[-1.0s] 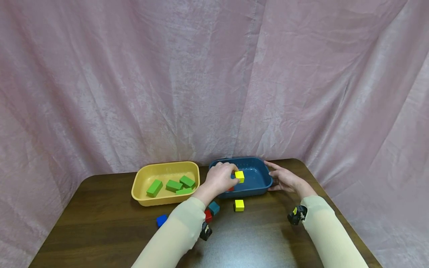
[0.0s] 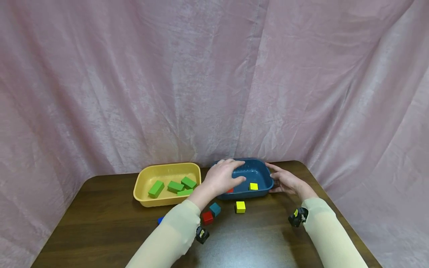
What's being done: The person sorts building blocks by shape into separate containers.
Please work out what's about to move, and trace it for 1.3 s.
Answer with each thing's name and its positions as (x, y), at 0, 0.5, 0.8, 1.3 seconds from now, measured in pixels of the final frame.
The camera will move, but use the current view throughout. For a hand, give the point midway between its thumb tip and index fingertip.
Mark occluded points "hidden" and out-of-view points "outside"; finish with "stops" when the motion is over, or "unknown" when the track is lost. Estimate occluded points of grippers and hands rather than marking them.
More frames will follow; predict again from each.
left hand: (243, 170) (242, 169) (234, 174) (214, 180)

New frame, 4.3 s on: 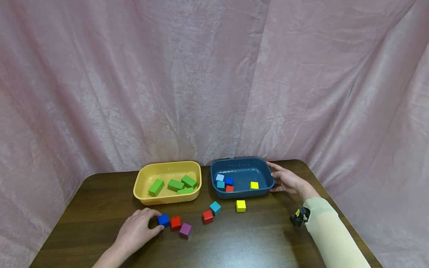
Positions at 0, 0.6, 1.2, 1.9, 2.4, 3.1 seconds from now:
blue cube: (164, 221) (161, 221) (159, 221) (163, 216) (176, 211) (195, 197)
left hand: (162, 221) (158, 222) (157, 221) (161, 216) (174, 212) (193, 198)

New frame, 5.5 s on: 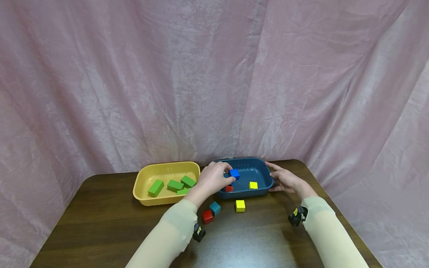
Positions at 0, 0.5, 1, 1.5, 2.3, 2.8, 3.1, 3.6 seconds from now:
blue cube: (235, 175) (239, 175) (244, 186) stops
left hand: (231, 175) (236, 175) (236, 173) (238, 170) (239, 170) (234, 172) (229, 174) (213, 179)

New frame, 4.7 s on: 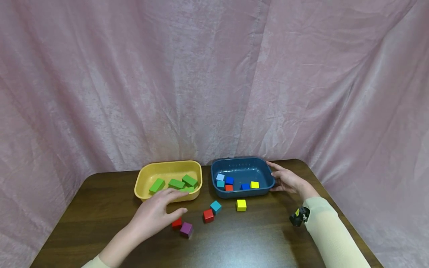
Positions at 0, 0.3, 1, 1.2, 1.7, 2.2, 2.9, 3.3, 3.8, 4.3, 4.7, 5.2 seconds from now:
red cube: (177, 223) (177, 223) (177, 223) (177, 223) (177, 223) (177, 223) (177, 221) (176, 222) (173, 219) (181, 215) (189, 207) (200, 195)
left hand: (187, 201) (179, 207) (173, 218) (173, 219) (174, 220) (174, 221) (176, 221) (175, 221) (172, 220) (181, 215) (188, 208) (199, 195)

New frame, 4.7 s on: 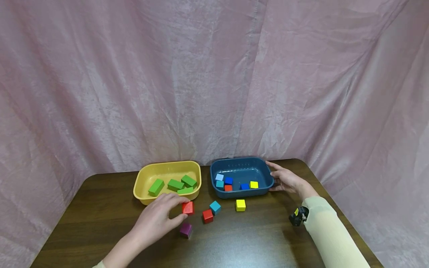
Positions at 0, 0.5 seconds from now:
red cube: (188, 208) (199, 195)
left hand: (187, 208) (198, 195)

